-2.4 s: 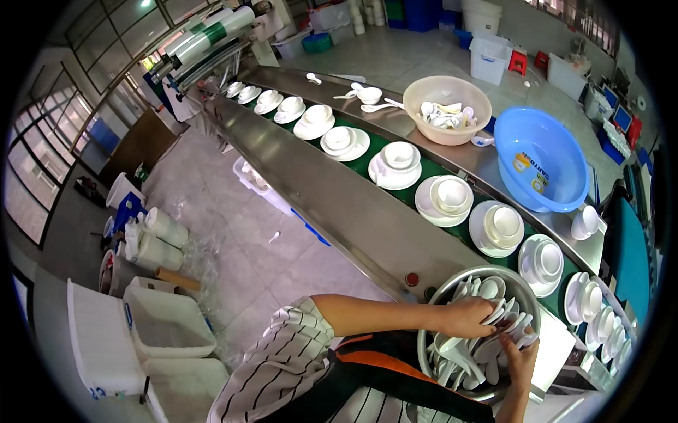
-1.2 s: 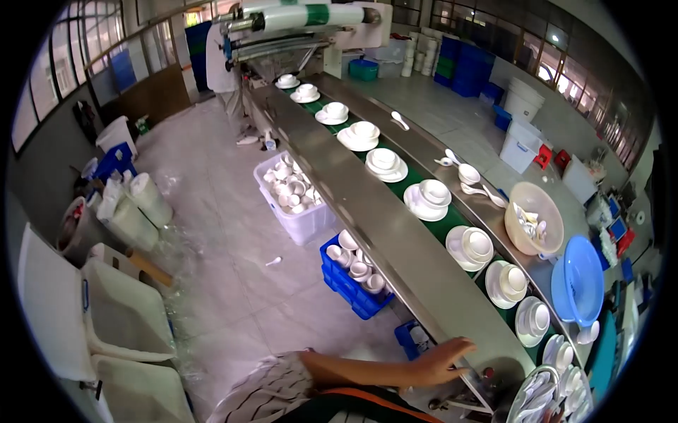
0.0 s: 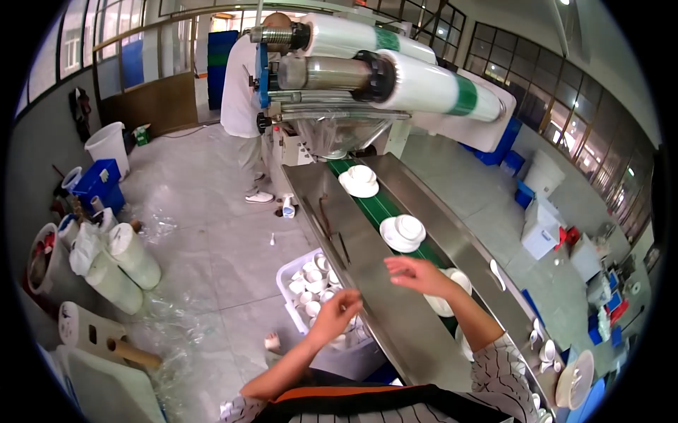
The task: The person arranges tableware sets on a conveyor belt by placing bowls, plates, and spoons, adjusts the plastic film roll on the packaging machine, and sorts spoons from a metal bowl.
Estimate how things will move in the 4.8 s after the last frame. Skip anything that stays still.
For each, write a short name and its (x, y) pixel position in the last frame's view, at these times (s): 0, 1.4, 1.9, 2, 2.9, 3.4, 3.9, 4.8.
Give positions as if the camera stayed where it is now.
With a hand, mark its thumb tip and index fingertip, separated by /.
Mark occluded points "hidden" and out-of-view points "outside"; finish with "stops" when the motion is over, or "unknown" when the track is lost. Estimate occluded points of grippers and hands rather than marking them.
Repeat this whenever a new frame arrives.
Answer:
clear plastic film: (341, 135) (348, 144) (356, 149) (357, 150) (357, 151) (362, 154) stops
left hand: (359, 304)/(359, 295) (317, 190)/(314, 184) (317, 191)/(314, 185) (317, 192)/(315, 186) (318, 192)/(315, 186) (319, 195)/(317, 191) (365, 184)/(363, 181) (366, 186)/(365, 186)
right hand: (394, 281)/(387, 262) (370, 151)/(368, 148) (368, 162)/(366, 162) (373, 154)/(372, 152) (368, 158)/(365, 159) (406, 139)/(407, 137) (441, 83)/(445, 86) (454, 76)/(460, 86)

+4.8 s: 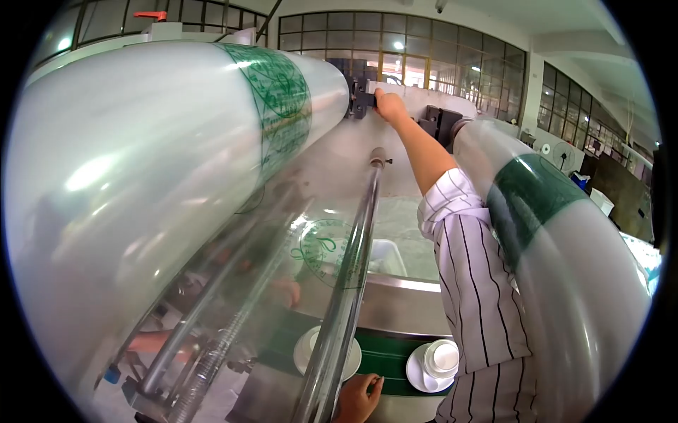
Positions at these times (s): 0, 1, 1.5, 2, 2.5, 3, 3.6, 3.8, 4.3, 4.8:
left hand: (382, 380)/(377, 378) (393, 387)/(387, 386) (390, 387)/(384, 386) (396, 389)/(391, 388) (399, 392)/(394, 390) (401, 391)/(395, 390) (401, 390)/(394, 391) (406, 394)/(398, 395) (397, 388)/(391, 389) (402, 393)/(392, 396)
right hand: (369, 93)/(379, 104) (376, 94)/(371, 106) (379, 90)/(380, 100) (373, 92)/(378, 104) (374, 98)/(371, 108) (377, 92)/(380, 101) (376, 92)/(377, 105) (373, 91)/(377, 105) (409, 140)/(399, 149) (396, 138)/(394, 145)

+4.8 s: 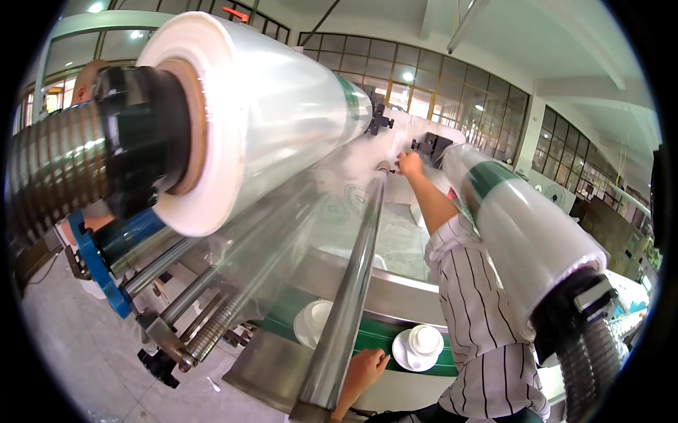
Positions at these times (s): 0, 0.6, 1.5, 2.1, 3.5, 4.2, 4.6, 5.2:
white ceramic spoon: hidden hidden hidden hidden (620, 342) (621, 341) (629, 321) (611, 329)
left hand: (389, 357)/(381, 360) (395, 363)/(388, 361) (442, 374)/(438, 373) unknown
right hand: (400, 153)/(397, 158) (388, 115)/(389, 129) (458, 386)/(446, 385) unknown

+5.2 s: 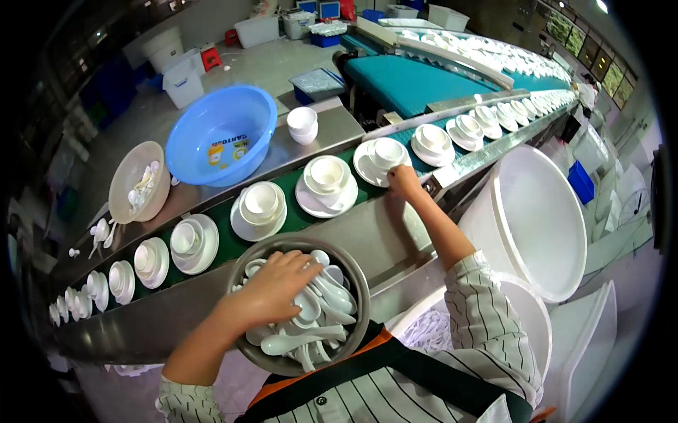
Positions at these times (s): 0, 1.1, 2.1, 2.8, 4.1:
white ceramic spoon: (383, 176) (346, 178) stops
white ceramic spoon: hidden (319, 243) (220, 257) (221, 255) (229, 249)
left hand: (296, 305)/(322, 267) (280, 296)/(277, 269) (328, 258)/(314, 240) (328, 270)/(310, 245) (330, 270)/(314, 240)
right hand: (389, 175)/(389, 179) (334, 245)/(334, 243) (227, 270)/(233, 256) (225, 270)/(234, 257) (231, 263)/(239, 252)

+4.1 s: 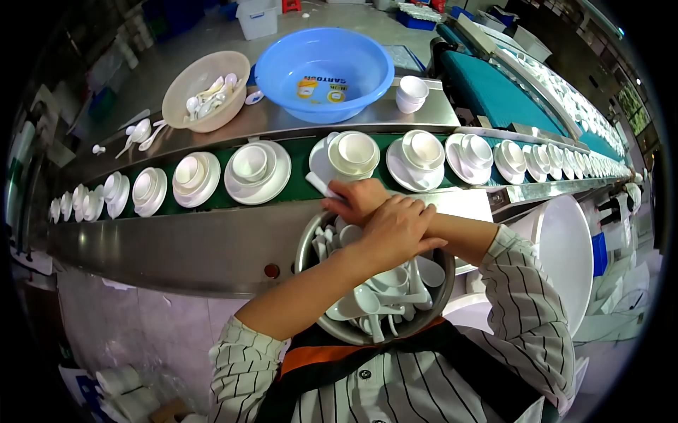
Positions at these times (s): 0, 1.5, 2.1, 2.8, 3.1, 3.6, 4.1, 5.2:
white ceramic spoon: (326, 189) (357, 170) (352, 184) (352, 184) (351, 185) (351, 180) (350, 176) (410, 170)
left hand: (439, 244)/(432, 209) (453, 295)/(439, 273) (461, 295)/(455, 282) (437, 272)/(428, 258) (437, 272)/(427, 259) (440, 282)/(435, 268) (427, 276)/(431, 267) (390, 162)/(376, 139)
right hand: (325, 204)/(335, 196) (353, 161)/(347, 171) (345, 177)/(343, 183) (348, 184)/(351, 188) (346, 183)/(346, 184) (346, 179)/(348, 180) (349, 170)/(341, 174) (422, 176)/(415, 173)

